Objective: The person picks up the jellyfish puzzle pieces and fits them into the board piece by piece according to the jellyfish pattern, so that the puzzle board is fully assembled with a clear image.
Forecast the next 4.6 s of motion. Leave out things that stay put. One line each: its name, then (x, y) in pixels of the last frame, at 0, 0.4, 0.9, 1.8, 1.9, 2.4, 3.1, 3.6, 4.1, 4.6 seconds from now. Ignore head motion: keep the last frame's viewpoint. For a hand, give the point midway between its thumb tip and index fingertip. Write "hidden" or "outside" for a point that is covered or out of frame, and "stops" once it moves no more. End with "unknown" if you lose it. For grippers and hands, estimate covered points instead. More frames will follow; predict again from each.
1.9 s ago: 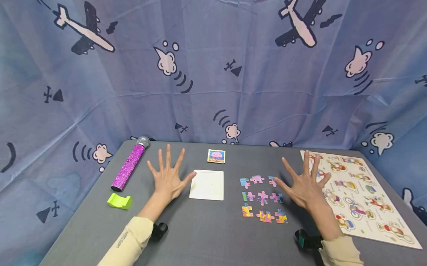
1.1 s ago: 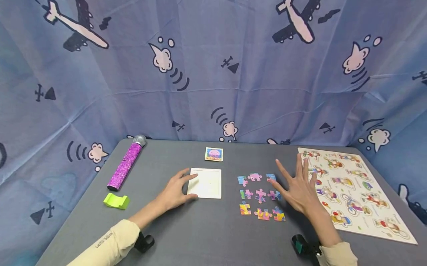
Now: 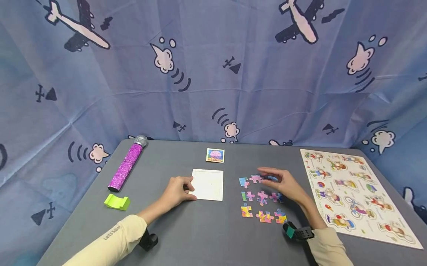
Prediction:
blue and pink corner puzzle piece: (244, 182) (244, 182) (244, 182) (237, 178) (235, 177) (223, 178) (213, 178) (208, 178) (202, 175) (198, 176)
right hand: (267, 175) (259, 177) (255, 180) (248, 177) (246, 176) (234, 175) (225, 176) (218, 176) (213, 174) (209, 174)

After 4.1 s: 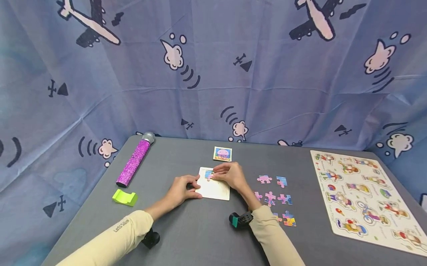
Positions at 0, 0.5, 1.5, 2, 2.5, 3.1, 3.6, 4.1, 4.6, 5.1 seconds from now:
right hand: (221, 173) (217, 173) (216, 173) (215, 172) (216, 172) (228, 170) (247, 171) (263, 175) (273, 178) (274, 177)

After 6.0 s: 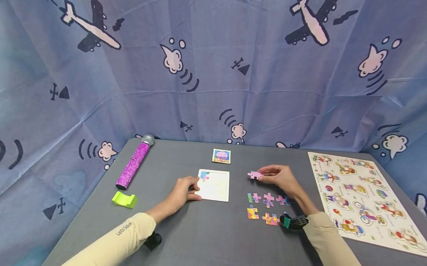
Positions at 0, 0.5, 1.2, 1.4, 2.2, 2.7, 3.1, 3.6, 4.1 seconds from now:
pink edge puzzle piece: (255, 174) (244, 174) (227, 173) (223, 173) (214, 174) stops
right hand: (266, 175) (255, 174) (238, 173) (233, 172) (224, 173) (222, 174) (221, 175) (222, 175) (225, 174)

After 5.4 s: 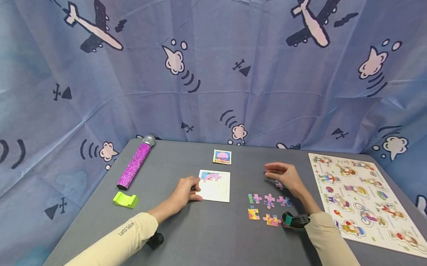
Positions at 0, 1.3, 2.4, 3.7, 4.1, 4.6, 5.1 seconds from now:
blue and pink corner puzzle piece: (280, 184) (279, 182) (246, 178) (224, 178) stops
right hand: (272, 170) (291, 180) (257, 176) (234, 177) (233, 177) stops

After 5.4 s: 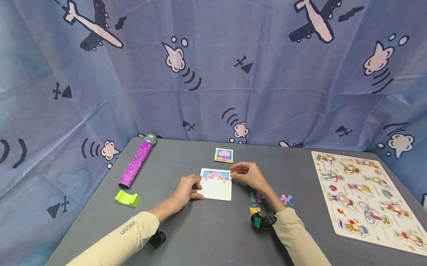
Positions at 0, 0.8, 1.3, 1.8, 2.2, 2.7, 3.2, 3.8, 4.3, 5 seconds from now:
green and pink puzzle piece: (256, 197) (256, 197) (257, 197) (256, 192) (254, 189) (245, 187) (232, 185) (218, 183) (212, 183) (206, 182)
right hand: (238, 172) (265, 182) (265, 195) (265, 192) (264, 189) (255, 187) (242, 184) (229, 183) (223, 183) (217, 182)

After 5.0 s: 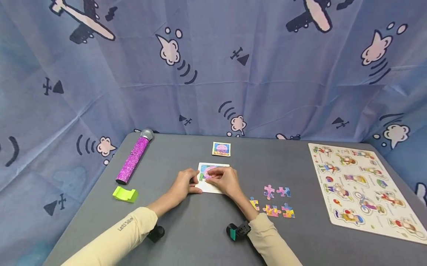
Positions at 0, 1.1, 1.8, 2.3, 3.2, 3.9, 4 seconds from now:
right hand: (214, 176) (215, 176) (214, 176) (214, 176) (242, 169) (274, 172) (277, 174)

